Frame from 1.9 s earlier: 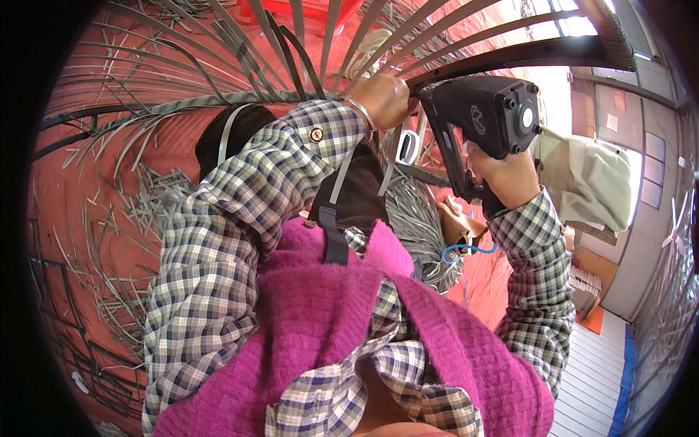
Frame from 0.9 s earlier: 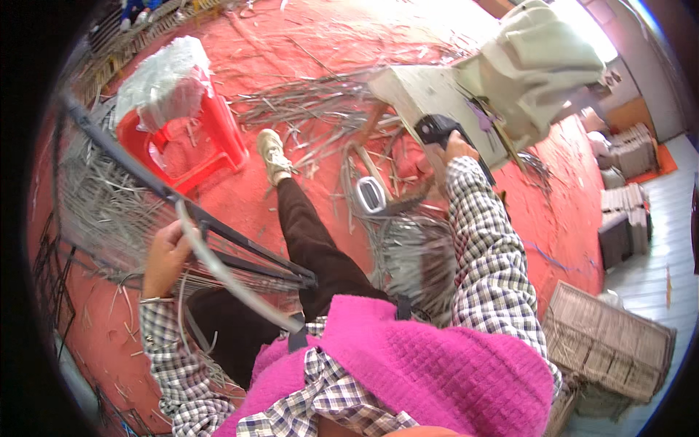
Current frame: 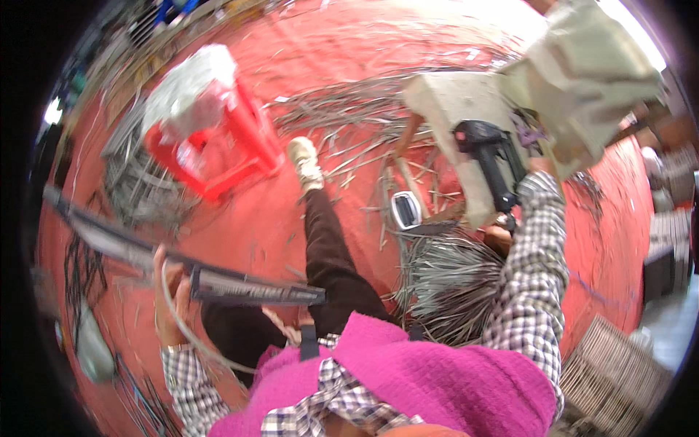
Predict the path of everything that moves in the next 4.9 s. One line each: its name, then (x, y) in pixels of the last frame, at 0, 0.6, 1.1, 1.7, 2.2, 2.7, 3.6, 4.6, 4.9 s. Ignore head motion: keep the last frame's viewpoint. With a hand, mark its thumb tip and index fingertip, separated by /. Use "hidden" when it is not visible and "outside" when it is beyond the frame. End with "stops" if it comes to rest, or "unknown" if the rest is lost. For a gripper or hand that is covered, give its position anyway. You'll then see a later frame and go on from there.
metal frame panel with grey wicker strips: (164, 262) (194, 256) (177, 259) (179, 260) (184, 224) (153, 220) (201, 175) (199, 187) (199, 184)
metal snips: (529, 133) (578, 148) (375, 246) (289, 191) (367, 199) (375, 210) (375, 260) (389, 229) (369, 157)
left hand: (183, 281)/(159, 247) (188, 218)/(198, 212) (182, 221)/(200, 216) (190, 221)/(208, 216) (231, 208)/(229, 198) (176, 173)/(180, 177) (310, 120)/(308, 130) (295, 148)/(292, 135) (302, 127)/(309, 134)
right hand: (532, 163)/(535, 165) (562, 166)/(554, 166) (338, 285)/(333, 230) (290, 225)/(257, 189) (345, 233)/(339, 198) (327, 235)/(347, 207) (352, 273)/(363, 261) (362, 239)/(377, 218) (379, 167)/(369, 139)

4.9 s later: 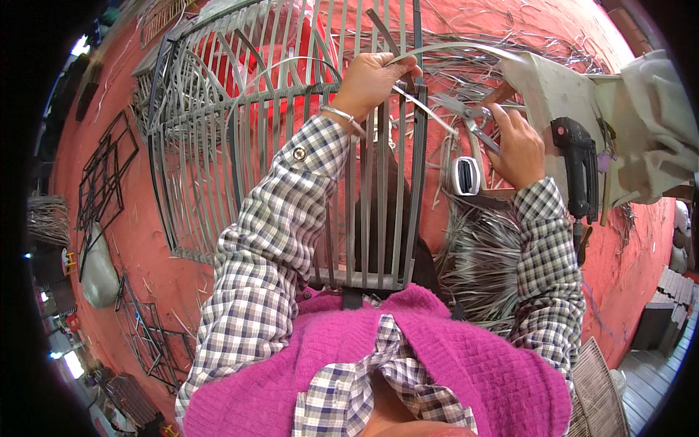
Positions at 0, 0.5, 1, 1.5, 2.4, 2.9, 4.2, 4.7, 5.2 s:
metal frame panel with grey wicker strips: (235, 104) (233, 107) (233, 107) (233, 107) (233, 107) (228, 114) (216, 117) (205, 133) (205, 133)
metal snips: (472, 116) (454, 98) (455, 100) (441, 97) (432, 95) (423, 93) (402, 94) (392, 94) (390, 92)
bunch of grey wicker offcuts: (399, 55) (392, 62) (358, 72) (383, 56) (358, 57) (322, 54) (286, 50) (329, 59) (296, 51)
left hand: (415, 60)/(417, 69) (405, 68)/(409, 81) (352, 65)/(359, 78) (402, 78)/(393, 84) (384, 65)/(380, 89) (335, 65)/(325, 76) (301, 58)/(306, 68) (343, 76)/(342, 81) (302, 75)/(294, 85)
right hand: (490, 142)/(494, 108) (487, 114)/(474, 81) (482, 120)/(470, 89) (476, 112)/(458, 77) (469, 97)/(442, 75) (459, 111)/(439, 78) (419, 116)/(417, 74) (409, 117)/(402, 71) (409, 114)/(405, 74)

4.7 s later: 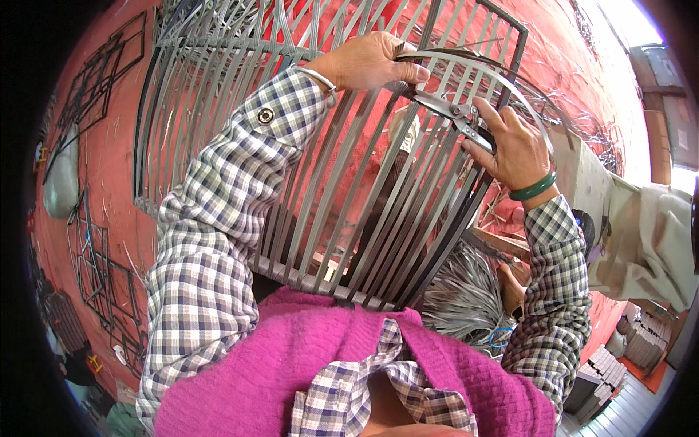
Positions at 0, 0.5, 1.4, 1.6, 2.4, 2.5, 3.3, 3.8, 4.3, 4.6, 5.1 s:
metal frame panel with grey wicker strips: (300, 55) (300, 55) (300, 55) (300, 55) (300, 55) (300, 55) (293, 59) (316, 23) (327, 15) (306, 15) (314, 46)
metal snips: (459, 115) (456, 112) (454, 108) (446, 104) (444, 98) (442, 95) (445, 96) (485, 63) (493, 58) (522, 61) (430, 72)
bunch of grey wicker offcuts: (421, 55) (388, 29) (367, 9) (406, 34) (359, 20) (361, 22) (302, 14) (382, 22) (401, 35) outside (391, 4)
left hand: (428, 78)/(418, 80) (383, 55)/(366, 60) (371, 46)/(351, 55) (403, 66)/(371, 64) (393, 50)/(381, 53) (391, 53)/(378, 56) (326, 32)/(333, 50) (397, 61)/(375, 66) (417, 62)/(397, 73) outside (395, 23)/(356, 31)
right hand: (465, 142)/(478, 99) (465, 140)/(476, 102) (462, 137)/(474, 97) (456, 136)/(467, 93) (457, 127)/(470, 89) (457, 125)/(469, 86) (452, 127)/(465, 88) (482, 101)/(506, 67) (486, 93)/(516, 61) (500, 90)/(530, 54) (449, 110)/(462, 60)

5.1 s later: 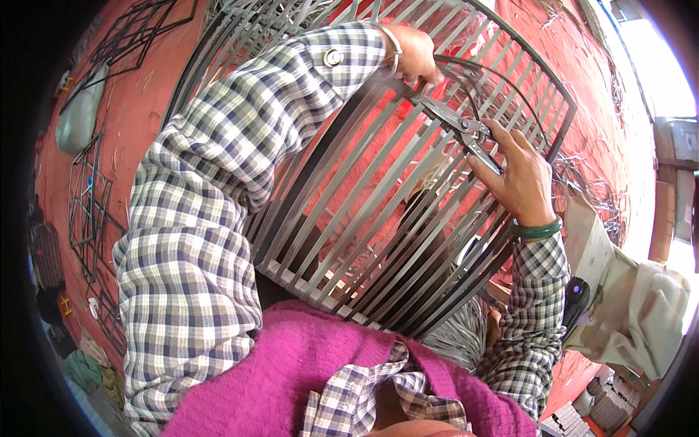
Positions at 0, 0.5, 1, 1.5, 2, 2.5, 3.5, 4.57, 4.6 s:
metal frame panel with grey wicker strips: (382, 80) (382, 80) (382, 80) (383, 82) (400, 73) (388, 96) stops
metal snips: (464, 128) (460, 137) (451, 121) (507, 106) (509, 105) (453, 105) (425, 87) (408, 71) (410, 71)
bunch of grey wicker offcuts: (446, 66) (380, 32) (407, 40) (384, 46) (418, 61) (408, 27) outside outside outside
left hand: (446, 82)/(414, 81) (412, 40)/(408, 54) (429, 71)/(408, 94) (391, 82)/(365, 85) (428, 93)/(422, 105) (409, 48)/(379, 49) (354, 15)/(358, 40) outside/(338, 22) outside/(329, 13)
right hand: (473, 161)/(490, 122) (466, 164)/(482, 130) (461, 154)/(478, 113) (492, 132)/(510, 110) (497, 138)/(518, 117) (466, 143)/(485, 104) (443, 121)/(465, 77) (424, 102)/(445, 66) (424, 102)/(445, 67)

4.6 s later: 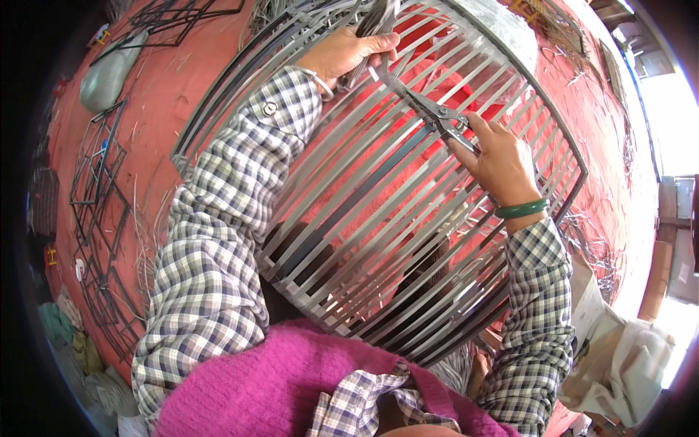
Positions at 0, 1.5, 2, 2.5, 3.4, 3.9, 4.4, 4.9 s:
metal frame panel with grey wicker strips: (433, 126) (433, 126) (433, 126) (433, 126) (433, 126) (464, 149) (442, 224) (435, 187)
metal snips: (443, 117) (427, 89) (417, 77) (420, 71) (424, 81) (484, 127) (479, 168) (451, 215)
bunch of grey wicker offcuts: (376, 22) (344, 5) outside outside outside (212, 60) (290, 61) (369, 97)
left hand: (400, 41)/(392, 60) (371, 20)/(366, 35) (396, 24)/(372, 40) (376, 8)/(359, 16) outside/(354, 2) (230, 73)/(240, 85) (293, 94)/(306, 104) (360, 118)/(356, 128)
right hand: (452, 143)/(470, 118) (437, 117)/(457, 92) (423, 103)/(450, 77) (423, 93)/(448, 70) (428, 103)/(453, 79) (480, 147)/(496, 146) (474, 189)/(486, 174) (444, 224)/(454, 217)

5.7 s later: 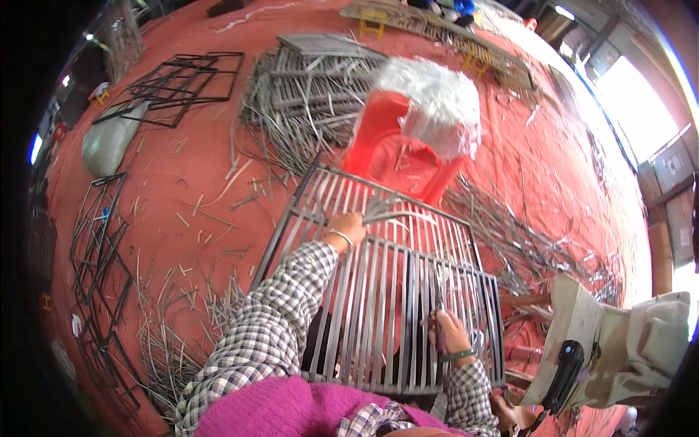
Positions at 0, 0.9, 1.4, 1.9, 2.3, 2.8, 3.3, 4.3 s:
metal frame panel with grey wicker strips: (412, 259) (445, 263) (441, 254) (464, 255) (470, 256) (491, 275) (476, 265) (434, 260)
metal snips: (441, 306) (515, 293) (469, 253) (479, 255) (514, 263) (521, 285) (503, 274) (411, 222)
red plastic stool with wrapped seat: (413, 131) (413, 131) (413, 131) (413, 131) (413, 131) (396, 133) (398, 171) (398, 199)
bunch of grey wicker offcuts: (382, 212) (403, 206) (412, 214) (413, 179) (344, 125) (389, 134) (384, 137) (364, 150)
left hand: (367, 226)/(358, 224) (379, 228)/(372, 215) (381, 229)/(375, 219) (396, 190)/(395, 179) (353, 136)/(358, 146) (400, 133)/(409, 138) (354, 225)/(360, 235) (378, 174)/(377, 180)
right hand: (440, 312)/(432, 315) (502, 304)/(499, 291) (455, 256)/(447, 236) (472, 273)/(481, 238) (499, 285)/(506, 263) (507, 303)/(510, 284) (489, 294)/(497, 272) (411, 244)/(424, 211)

